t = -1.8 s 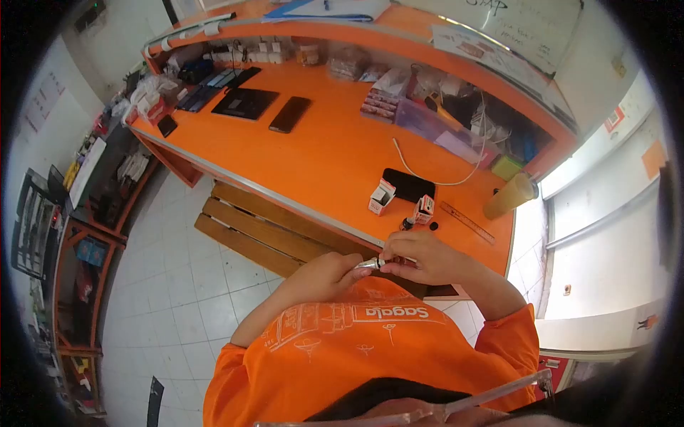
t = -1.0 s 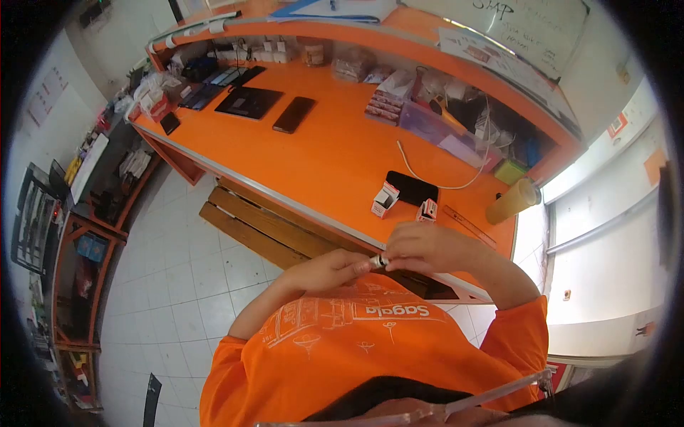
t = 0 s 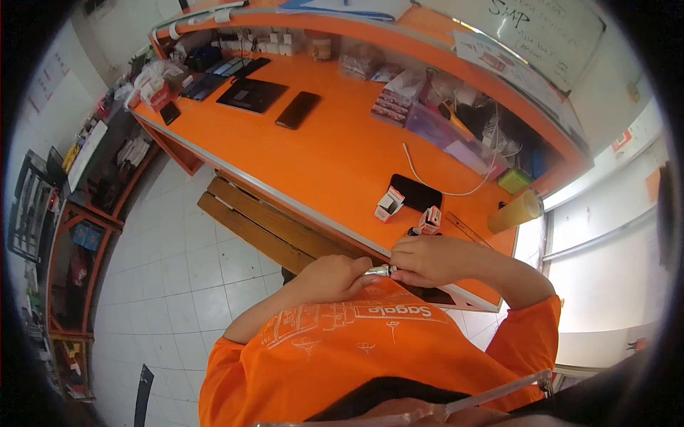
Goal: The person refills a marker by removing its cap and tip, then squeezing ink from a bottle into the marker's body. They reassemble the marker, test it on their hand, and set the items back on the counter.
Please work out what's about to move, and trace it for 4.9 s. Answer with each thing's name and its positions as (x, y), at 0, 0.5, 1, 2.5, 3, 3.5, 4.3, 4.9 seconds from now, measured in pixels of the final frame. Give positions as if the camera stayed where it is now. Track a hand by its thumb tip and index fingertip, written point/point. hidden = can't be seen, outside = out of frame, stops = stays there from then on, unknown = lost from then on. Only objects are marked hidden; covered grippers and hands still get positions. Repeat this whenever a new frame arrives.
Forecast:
white marker barrel: (377, 271) (353, 243) (322, 225) (304, 216) (302, 223) (295, 227) (295, 226) (299, 236)
black marker tip: (393, 270) (412, 231) (367, 224) (397, 233) (393, 227) (391, 216) (405, 224) (475, 234)
left hand: (375, 279)/(361, 273) (360, 254)/(356, 259) (359, 246)/(335, 232) (328, 229)/(317, 217) (317, 228)/(315, 226) (311, 231)/(301, 233) (311, 233)/(305, 232) (314, 244)/(305, 242)
right hand: (398, 277)/(402, 269) (417, 243)/(412, 227) (376, 227)/(351, 230) (393, 243)/(389, 238) (390, 230)/(396, 229) (383, 212)/(394, 225) (400, 229)/(405, 233) (476, 239)/(482, 233)

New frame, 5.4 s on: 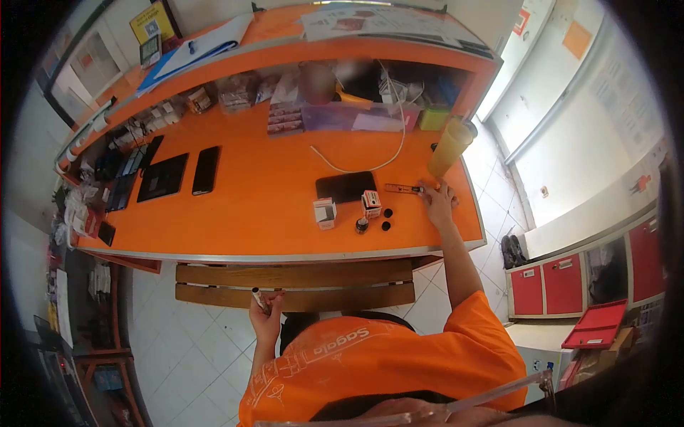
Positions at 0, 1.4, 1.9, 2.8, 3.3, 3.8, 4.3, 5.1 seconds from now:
white marker barrel: (260, 300) (256, 315) (265, 320) (236, 335) (187, 376) (172, 375) (170, 371) (171, 377)
black ink bottle: (361, 225) (361, 224) (355, 242) (250, 273) (139, 371) (125, 388) (123, 387) (125, 395)
left hand: (277, 298)/(270, 301) (268, 315)/(265, 308) (278, 319)/(273, 313) (247, 345)/(241, 328) (191, 384)/(191, 367) (178, 385)/(177, 369) (176, 381)/(175, 364) (176, 387)/(173, 370)
right hand: (421, 196)/(420, 185) (360, 232)/(370, 222) (351, 249)/(362, 228) (248, 277)/(233, 268) (158, 381)/(149, 384) (136, 392)/(137, 397) (132, 391)/(134, 394) (135, 399)/(133, 400)

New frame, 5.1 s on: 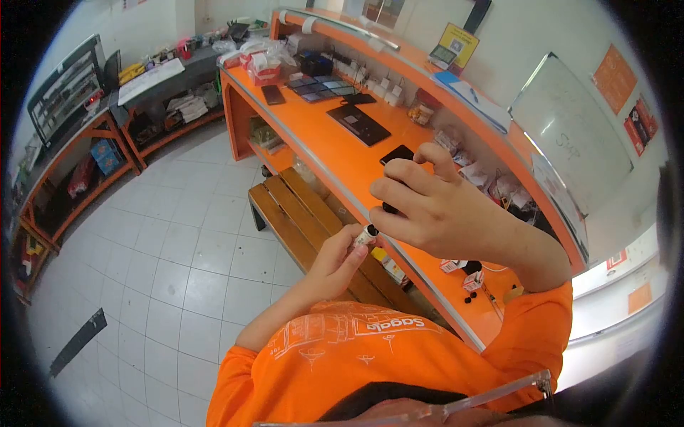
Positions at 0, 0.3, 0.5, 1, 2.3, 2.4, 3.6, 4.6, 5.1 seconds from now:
black ink bottle: (392, 205) (392, 205) (392, 205) (394, 204) (400, 208) (400, 208) (404, 204) stops
right hand: (397, 218)/(394, 216) (395, 218)/(394, 217) (395, 220)/(395, 217) (397, 219)/(394, 217) (404, 226)/(402, 226) (404, 226)/(402, 226) (400, 233)/(401, 230) stops

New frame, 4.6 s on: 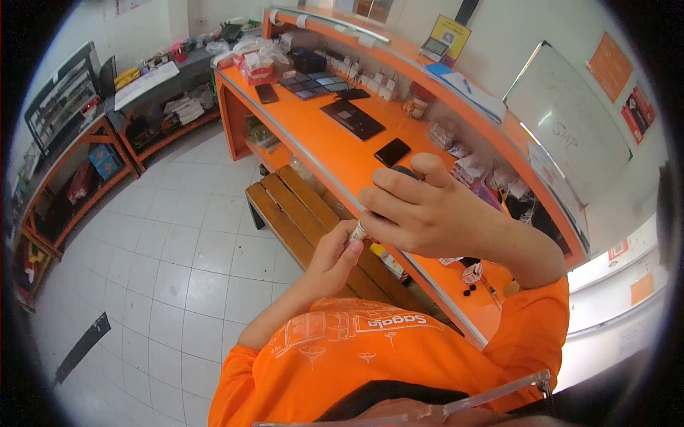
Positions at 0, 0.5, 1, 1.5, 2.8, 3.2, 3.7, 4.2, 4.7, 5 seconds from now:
white marker barrel: (358, 233) (359, 235) (357, 235) (355, 234) (350, 237) (351, 234) (351, 233) (360, 213) (358, 210) (354, 211)
black ink bottle: (390, 192) (392, 193) (389, 191) (388, 190) (379, 193) (380, 189) (378, 188) (373, 192) (384, 164) (371, 152)
left hand: (360, 243)/(369, 234) (360, 244)/(368, 235) (358, 242)/(367, 234) (356, 244)/(366, 234) (352, 245)/(362, 230) (352, 241)/(361, 237) (351, 243)/(361, 235) (358, 223)/(370, 216) (357, 216)/(372, 210) (352, 220)/(368, 216)
right hand: (384, 222)/(383, 218) (384, 223)/(380, 218) (381, 219)/(379, 216) (379, 220)/(380, 218) (372, 225)/(374, 224) (375, 227)/(376, 221) (374, 226)/(371, 215) (389, 195)/(369, 183) (383, 192)/(364, 150) (355, 185)/(359, 134)

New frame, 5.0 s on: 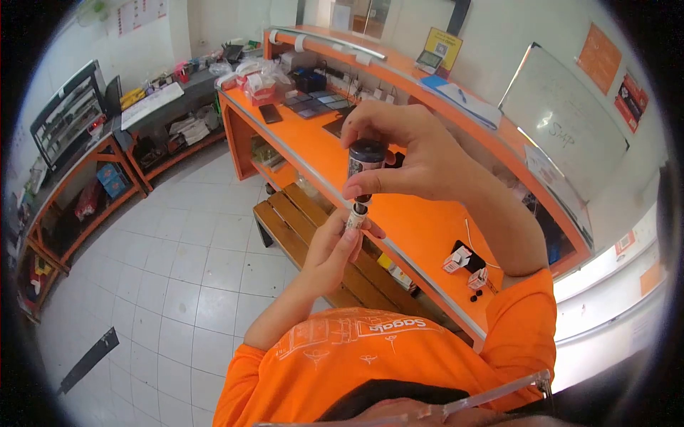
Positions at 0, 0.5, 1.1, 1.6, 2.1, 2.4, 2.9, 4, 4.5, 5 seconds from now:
white marker barrel: (355, 219) (355, 222) (354, 227) (356, 225) (359, 225) (359, 226) (358, 229) (352, 225) (353, 226) (366, 231)
black ink bottle: (366, 163) (370, 166) (371, 174) (378, 159) (385, 155) (389, 151) (391, 149) (374, 157) (372, 182) (394, 185)
left hand: (354, 227)/(368, 223) (353, 232)/(367, 225) (354, 234)/(367, 227) (355, 233)/(368, 227) (357, 233)/(372, 227) (358, 234)/(373, 228) (358, 239)/(371, 233) (352, 233)/(365, 229) (352, 234)/(364, 230) (364, 239)/(376, 234)
right hand: (353, 193)/(354, 149) (346, 199)/(367, 151) (369, 203)/(355, 139) (374, 172)/(366, 134) (382, 162)/(373, 131) (385, 161)/(376, 127) (386, 158)/(381, 122) (366, 175)/(364, 131) (370, 207)/(354, 154) (397, 196)/(383, 168)

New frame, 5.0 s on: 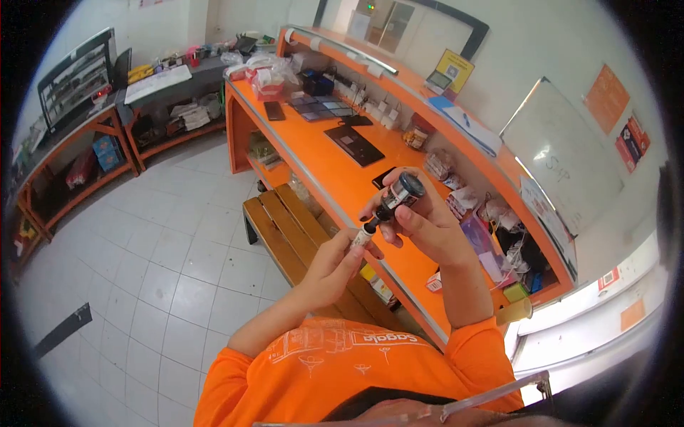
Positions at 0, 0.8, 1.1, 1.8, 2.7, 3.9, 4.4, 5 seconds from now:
black ink bottle: (399, 195) (405, 196) (410, 198) (417, 194) (413, 191) (410, 197) (408, 196) (413, 193)
right hand: (401, 207)/(389, 178) (385, 227)/(397, 183) (386, 231)/(401, 184) (393, 230)/(405, 181) (387, 227)/(403, 175) (387, 227)/(397, 184) (384, 224)/(396, 183) (389, 223)/(405, 182)

